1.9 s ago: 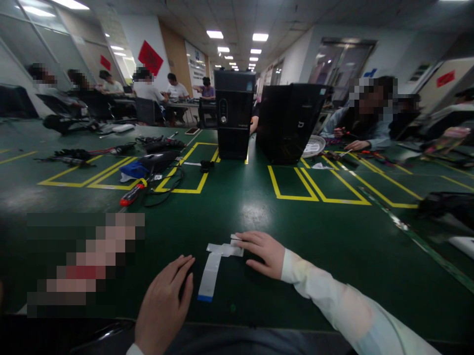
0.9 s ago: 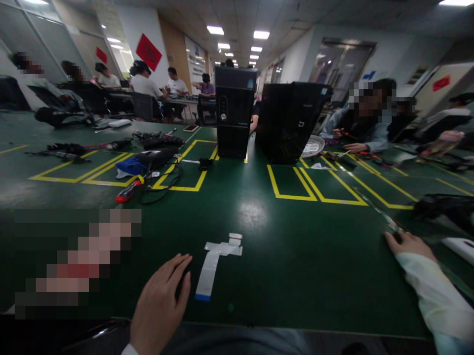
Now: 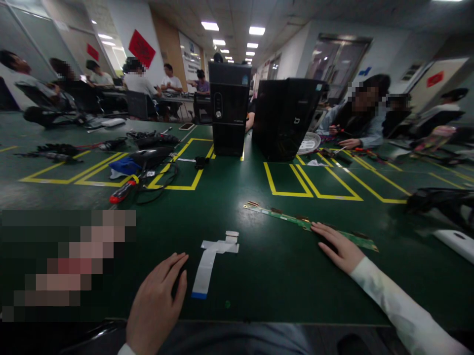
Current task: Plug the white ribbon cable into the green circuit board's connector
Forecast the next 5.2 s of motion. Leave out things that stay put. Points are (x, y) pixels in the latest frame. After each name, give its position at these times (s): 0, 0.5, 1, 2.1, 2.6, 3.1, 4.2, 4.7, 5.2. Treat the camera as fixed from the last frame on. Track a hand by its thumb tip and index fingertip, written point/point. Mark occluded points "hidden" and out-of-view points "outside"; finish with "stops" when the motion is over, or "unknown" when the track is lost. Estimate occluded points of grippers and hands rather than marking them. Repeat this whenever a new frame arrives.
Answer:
white ribbon cable: (210, 255) (210, 255) (210, 255) (221, 252) (226, 252) (226, 253) (226, 253) (231, 257) (231, 257)
long green circuit board: (304, 224) (244, 221) (228, 223) (225, 223) stops
left hand: (185, 274)/(186, 257) (185, 274)/(185, 257) (186, 274)/(186, 256) (251, 266)/(249, 246) (260, 265)/(253, 243) (259, 262)/(253, 242) (261, 255)/(255, 236) (194, 267)/(193, 247) (183, 273)/(185, 253)
right hand: (321, 244)/(312, 229) (261, 237)/(252, 224) (243, 243)/(236, 227) (263, 244)/(256, 230) (263, 244)/(255, 230) (263, 245)/(255, 230) (264, 247)/(256, 231) (264, 247)/(256, 230) (263, 244)/(252, 233)

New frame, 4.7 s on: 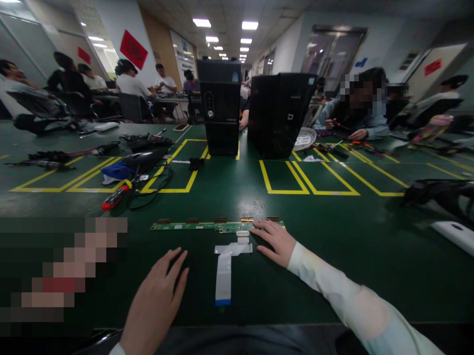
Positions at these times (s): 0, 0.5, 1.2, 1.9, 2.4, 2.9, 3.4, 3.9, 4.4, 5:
white ribbon cable: (225, 259) (225, 259) (229, 260) (318, 249) (365, 235) (372, 231) (379, 226) (381, 233) (293, 225) (197, 265)
long green circuit board: (218, 227) (218, 227) (221, 227) (319, 226) (383, 230) (391, 227) (400, 224) stops
left hand: (187, 272)/(187, 251) (176, 278)/(179, 257) (172, 278)/(174, 259) stops
right hand: (259, 247)/(251, 231) (258, 244)/(247, 234) (255, 258)/(244, 241) (351, 263)/(337, 245) (399, 270)/(387, 257) unknown

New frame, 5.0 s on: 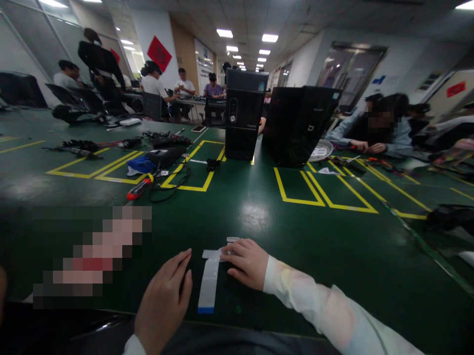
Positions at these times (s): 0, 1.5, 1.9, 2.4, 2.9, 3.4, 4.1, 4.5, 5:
white ribbon cable: (213, 263) (213, 264) (213, 264) (213, 264) (213, 264) (213, 264) (220, 251) (238, 255) (242, 251)
long green circuit board: (424, 247) (417, 235) (408, 240) (343, 232) (274, 225) (241, 223) stops
left hand: (190, 273)/(193, 254) (190, 274)/(191, 255) (190, 273)/(192, 254) (191, 273)/(192, 254) (191, 273)/(192, 253) (191, 273)/(193, 254) (232, 271)/(236, 252) (262, 274)/(262, 253) (267, 270)/(266, 247)
right hand: (228, 271)/(220, 257) (398, 234)/(418, 241) (389, 235)/(406, 239) (346, 247)/(342, 235) (283, 249)/(277, 230) (245, 251)/(242, 229) (276, 241)/(270, 226) (272, 246)/(267, 229) (271, 248)/(265, 230)

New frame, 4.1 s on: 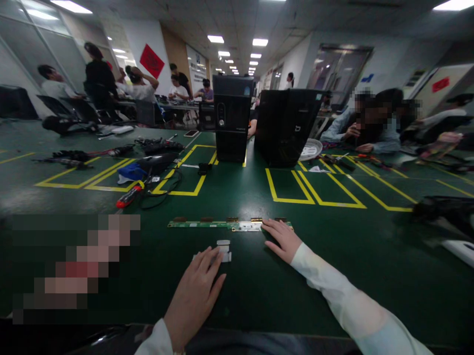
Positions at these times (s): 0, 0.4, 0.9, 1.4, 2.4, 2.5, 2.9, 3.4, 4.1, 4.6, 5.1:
white ribbon cable: (210, 254) (228, 257) (232, 253) stops
left hand: (221, 274)/(226, 255) (251, 274)/(252, 254) (257, 270)/(256, 248) (257, 267)/(258, 246) (255, 266)/(258, 246) stops

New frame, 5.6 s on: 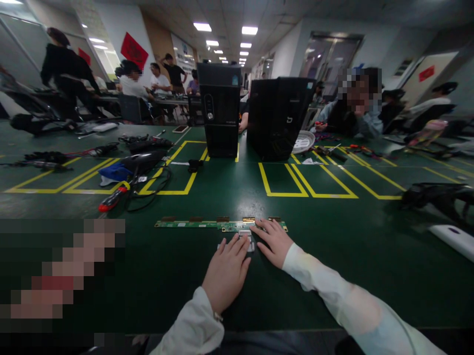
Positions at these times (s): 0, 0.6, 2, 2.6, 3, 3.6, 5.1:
white ribbon cable: (227, 249) (233, 248) (280, 239) (351, 221) (352, 220) (352, 220) (352, 237)
long green circuit board: (221, 226) (221, 225) (288, 218) (375, 222) stops
left hand: (248, 258)/(252, 241) (251, 258)/(254, 239) (210, 264)/(214, 243) stops
right hand: (259, 244)/(250, 228) (257, 241)/(250, 228) (305, 248)/(297, 232) (373, 237)/(375, 230) (376, 237)/(379, 230) (375, 237)/(379, 231) (363, 241)/(362, 235)

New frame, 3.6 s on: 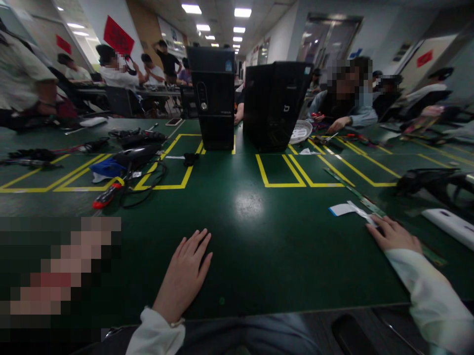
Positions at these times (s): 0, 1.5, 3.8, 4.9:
white ribbon cable: (348, 208) (348, 224) (218, 252) (218, 252)
long green circuit board: (373, 207) (373, 207) hidden (241, 205)
left hand: (210, 254)/(212, 235) (210, 253)/(213, 235) (214, 259)/(224, 248) (214, 259)/(224, 247)
right hand: (370, 223)/(374, 217) (359, 227)/(358, 222) unknown

